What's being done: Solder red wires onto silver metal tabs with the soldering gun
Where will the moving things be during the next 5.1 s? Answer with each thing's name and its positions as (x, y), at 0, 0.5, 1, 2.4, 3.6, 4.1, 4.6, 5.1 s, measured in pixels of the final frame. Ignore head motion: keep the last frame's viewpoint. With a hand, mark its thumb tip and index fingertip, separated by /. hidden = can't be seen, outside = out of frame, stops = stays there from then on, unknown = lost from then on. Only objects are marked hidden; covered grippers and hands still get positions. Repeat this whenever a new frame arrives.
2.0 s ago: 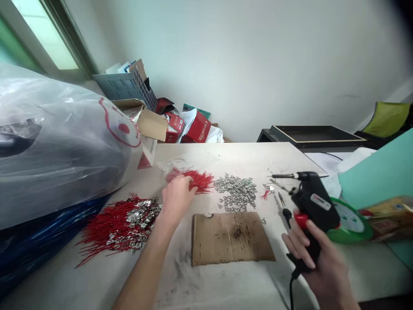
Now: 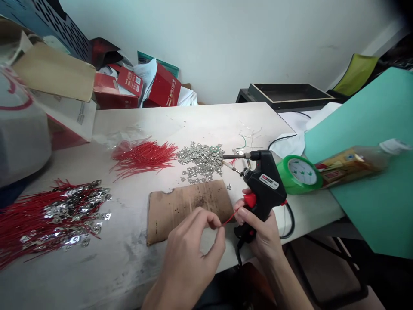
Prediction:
short red wire: (228, 220) (233, 214) hidden hidden hidden hidden (195, 206) (193, 207)
left hand: (217, 228)/(219, 230) (225, 218)/(231, 221) (226, 218)/(233, 222) (192, 205)/(191, 210) (194, 205)/(193, 210) (196, 205)/(195, 210) (189, 198)/(189, 201) (198, 172)/(203, 173)
right hand: (240, 207)/(246, 189) (243, 207)/(251, 192) (241, 208)/(249, 191) (248, 201)/(249, 189) stops

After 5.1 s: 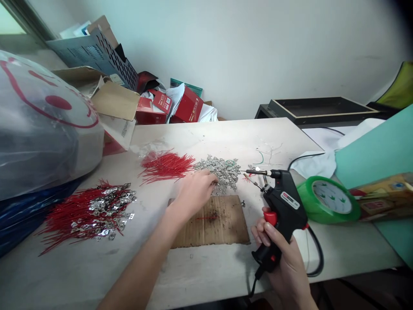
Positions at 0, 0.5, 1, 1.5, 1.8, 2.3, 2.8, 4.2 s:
small silver metal tab: (214, 183) (201, 181) (212, 196) (225, 212) (223, 217) (223, 216) (222, 216) (217, 216)
left hand: (213, 184)/(218, 185) (216, 184)/(216, 182) (227, 221)/(241, 201) (223, 216)/(234, 208) (226, 216)/(233, 206) (224, 217)/(232, 205) (223, 218)/(231, 207) (217, 218)/(226, 205)

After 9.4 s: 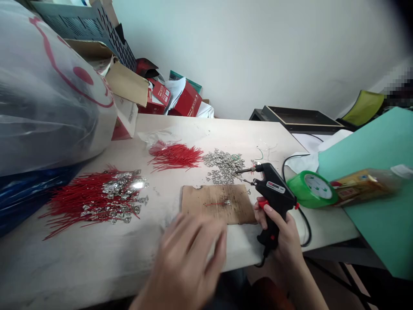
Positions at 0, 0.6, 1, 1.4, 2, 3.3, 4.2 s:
black and red soldering gun: (274, 193) (274, 192) (275, 192) (281, 201) stops
short red wire: (214, 203) (216, 203) (216, 203) (222, 201) stops
right hand: (266, 206)/(259, 203) (266, 205)/(259, 203) (267, 205)/(259, 202) (268, 211)/(263, 208) (268, 214)/(262, 212) stops

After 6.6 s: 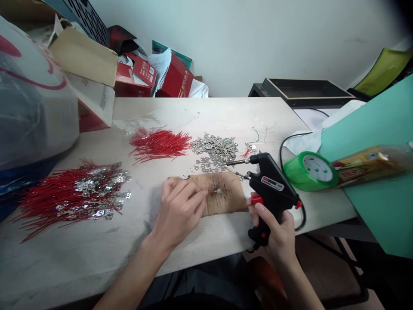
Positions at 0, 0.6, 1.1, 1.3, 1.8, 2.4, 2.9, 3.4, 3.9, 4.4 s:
black and red soldering gun: (270, 189) (271, 188) (271, 189) (270, 189) (270, 189) (271, 189) (273, 191) (273, 192) (273, 199) (267, 207)
short red wire: (209, 191) hidden hidden hidden hidden hidden (182, 203) (181, 207) (200, 193) (201, 193)
left hand: (202, 194)/(208, 196) (218, 203)/(224, 204) (217, 204)/(224, 204) (217, 203)/(224, 203) (214, 204)/(221, 204) (214, 203)/(221, 203) (170, 211)/(181, 205) (173, 211)/(181, 208) (195, 195)/(197, 198) (196, 194)/(198, 197)
right hand: (257, 204)/(251, 201) (258, 203)/(251, 205) (258, 203)/(251, 203) (258, 204)/(251, 204) (257, 203)/(251, 203) (258, 204)/(251, 203) (261, 205)/(253, 203) (261, 205)/(253, 206) (262, 213)/(255, 216) (260, 225)/(257, 237)

